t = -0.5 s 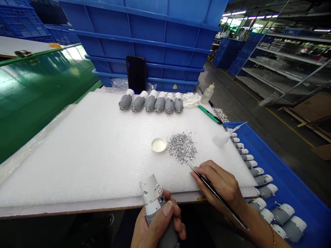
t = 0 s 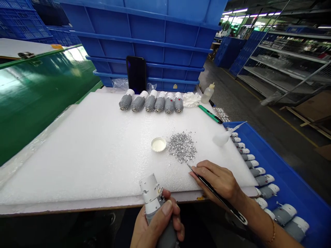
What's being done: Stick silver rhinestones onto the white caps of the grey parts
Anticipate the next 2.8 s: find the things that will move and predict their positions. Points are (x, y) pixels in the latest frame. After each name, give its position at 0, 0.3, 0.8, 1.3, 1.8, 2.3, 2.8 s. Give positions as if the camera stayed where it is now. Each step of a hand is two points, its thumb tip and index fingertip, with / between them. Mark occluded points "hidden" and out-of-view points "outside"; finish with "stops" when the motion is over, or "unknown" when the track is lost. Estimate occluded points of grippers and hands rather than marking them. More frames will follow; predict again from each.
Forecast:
grey part with white cap: hidden hidden (158, 208) (151, 208) (140, 204) (133, 205) (138, 207)
black tweezers: (217, 195) (222, 190) (218, 197) (206, 221) (193, 152) (181, 158) (177, 139)
right hand: (197, 172)/(190, 174) (196, 173)/(193, 176) (183, 198)/(186, 206) (179, 208)/(174, 214) (169, 152)/(179, 164) (160, 160)/(173, 172) (154, 145)/(163, 151)

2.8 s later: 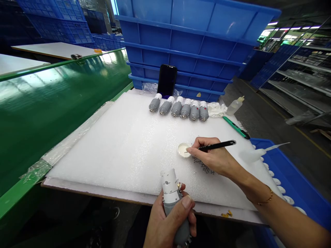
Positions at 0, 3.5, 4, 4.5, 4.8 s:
grey part with white cap: (175, 205) hidden hidden (191, 214) (188, 211)
black tweezers: (211, 147) (244, 202) (240, 222) (237, 228) (236, 228)
right hand: (187, 148)/(195, 157) (214, 191)/(218, 209) (213, 201)/(216, 222) (217, 206)/(214, 222) (215, 205)/(214, 218)

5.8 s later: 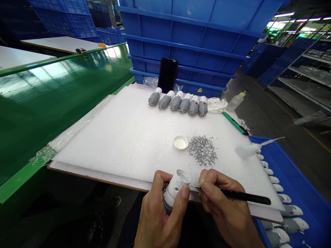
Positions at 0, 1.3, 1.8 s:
grey part with white cap: (174, 195) (170, 192) (168, 205)
black tweezers: (230, 194) (224, 198) (239, 208)
left hand: (183, 183)/(179, 190) (180, 186)/(176, 189) (173, 177)/(183, 200)
right hand: (204, 183)/(208, 202) (201, 185)/(204, 204) (207, 192)/(206, 199)

